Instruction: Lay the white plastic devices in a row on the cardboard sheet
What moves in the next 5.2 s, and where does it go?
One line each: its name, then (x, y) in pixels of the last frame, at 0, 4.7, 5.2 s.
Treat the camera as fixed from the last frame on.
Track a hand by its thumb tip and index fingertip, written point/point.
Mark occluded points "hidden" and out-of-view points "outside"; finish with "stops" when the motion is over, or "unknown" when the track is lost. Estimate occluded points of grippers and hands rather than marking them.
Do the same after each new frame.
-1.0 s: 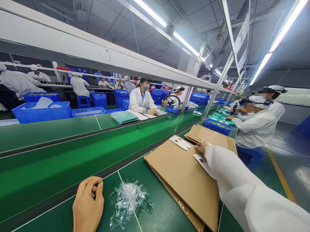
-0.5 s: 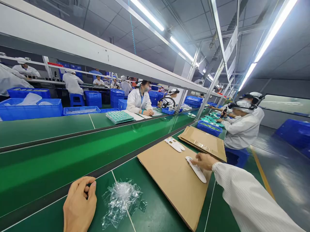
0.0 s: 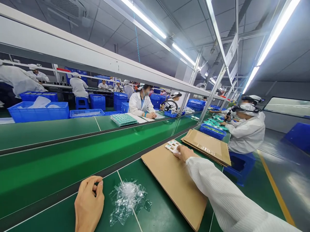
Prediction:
right hand: (174, 153)/(177, 151) (112, 185)/(116, 173) (97, 209)/(100, 192)

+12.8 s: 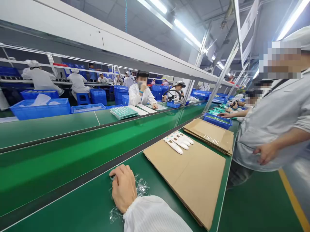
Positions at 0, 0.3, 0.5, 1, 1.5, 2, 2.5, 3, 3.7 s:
white plastic device with display window: hidden (83, 204) (102, 182) (165, 155) (165, 150) (167, 153) (167, 153) (167, 153) hidden
right hand: (117, 177)/(111, 176) (95, 198)/(97, 179) (111, 178)/(112, 169) (168, 158)/(170, 154) (168, 153)/(171, 148) (112, 174)/(109, 174) (120, 165)/(119, 165) (116, 174)/(113, 171) (115, 177)/(116, 171)

